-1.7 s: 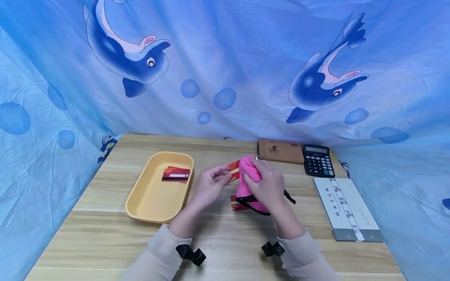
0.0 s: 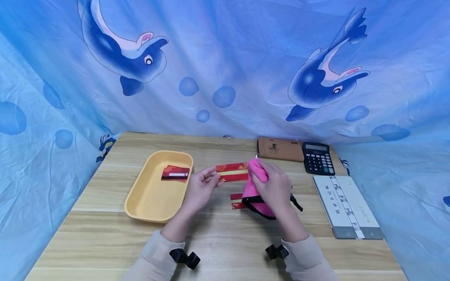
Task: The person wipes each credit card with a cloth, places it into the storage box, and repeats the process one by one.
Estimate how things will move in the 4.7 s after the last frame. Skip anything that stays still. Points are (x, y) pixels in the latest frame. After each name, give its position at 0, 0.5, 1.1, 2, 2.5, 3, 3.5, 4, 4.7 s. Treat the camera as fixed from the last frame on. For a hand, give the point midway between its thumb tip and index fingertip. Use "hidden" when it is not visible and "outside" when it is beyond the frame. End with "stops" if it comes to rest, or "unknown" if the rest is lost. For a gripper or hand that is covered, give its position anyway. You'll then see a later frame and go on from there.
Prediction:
red credit card with gold stripe: (232, 173) (219, 166) (207, 170) (221, 165) (224, 164) (242, 158) (231, 168) (219, 163) (195, 156)
pink cloth with black trim: (257, 189) (259, 189) (259, 188) (259, 187) (253, 186) (238, 183) (245, 183) (255, 183) (263, 185)
left hand: (215, 171) (210, 175) (207, 171) (211, 167) (211, 168) (225, 172) (220, 174) (206, 167) (180, 159)
right hand: (250, 167) (254, 167) (255, 167) (257, 165) (249, 165) (228, 167) (241, 162) (250, 162) (259, 163)

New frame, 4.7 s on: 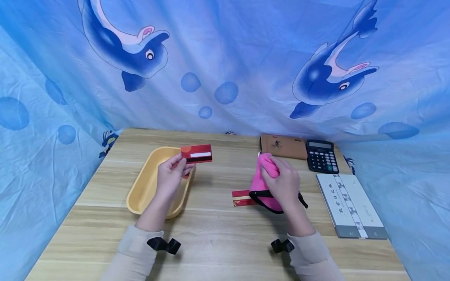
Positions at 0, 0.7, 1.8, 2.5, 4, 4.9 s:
red credit card with gold stripe: (197, 154) (175, 154) (173, 167) (180, 168) stops
pink cloth with black trim: (265, 183) (268, 185) (268, 186) (268, 187) (275, 200) (276, 204)
left hand: (182, 157) (158, 156) (160, 167) (161, 164) (227, 196) (236, 200)
right hand: (262, 162) (267, 163) (267, 164) (267, 165) (275, 179) (277, 182)

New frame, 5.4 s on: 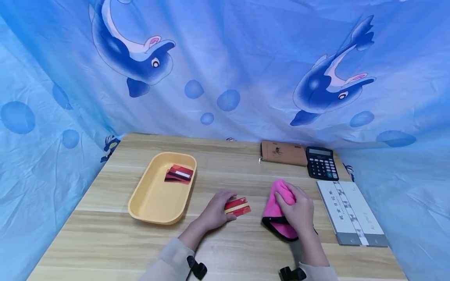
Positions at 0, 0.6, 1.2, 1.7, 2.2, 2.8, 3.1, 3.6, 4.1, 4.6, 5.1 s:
red credit card with gold stripe: (238, 208) (236, 209) (237, 198) (238, 176) (245, 171) (246, 171) (253, 163) (240, 172) (227, 168) (214, 167) (232, 171)
pink cloth with black trim: (277, 210) (277, 209) (276, 209) (270, 199) (258, 188) (258, 187) (245, 191) (260, 187) stops
left hand: (233, 207) (231, 210) (227, 200) (223, 178) (236, 173) (235, 174) (234, 174) (223, 170) (215, 174) (218, 167) (222, 169)
right hand: (278, 188) (278, 187) (276, 188) (267, 179) (252, 169) (252, 166) (238, 173) (258, 165) stops

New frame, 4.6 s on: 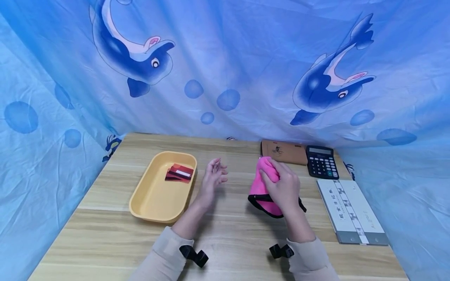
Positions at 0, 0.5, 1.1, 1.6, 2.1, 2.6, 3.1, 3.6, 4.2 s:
red credit card with gold stripe: (214, 166) (231, 170) (237, 168) (233, 171) (229, 172) (225, 168) (198, 158) (177, 161) (180, 172)
pink cloth with black trim: (263, 187) (260, 187) (253, 187) (246, 187) (240, 190) (260, 185) (267, 186) (270, 188) (269, 189)
left hand: (218, 166) (221, 168) (225, 169) (225, 173) (226, 176) (209, 168) (182, 157) (161, 160) (165, 168)
right hand: (262, 165) (259, 166) (248, 167) (241, 166) (233, 171) (257, 164) (266, 165) (269, 166) (270, 167)

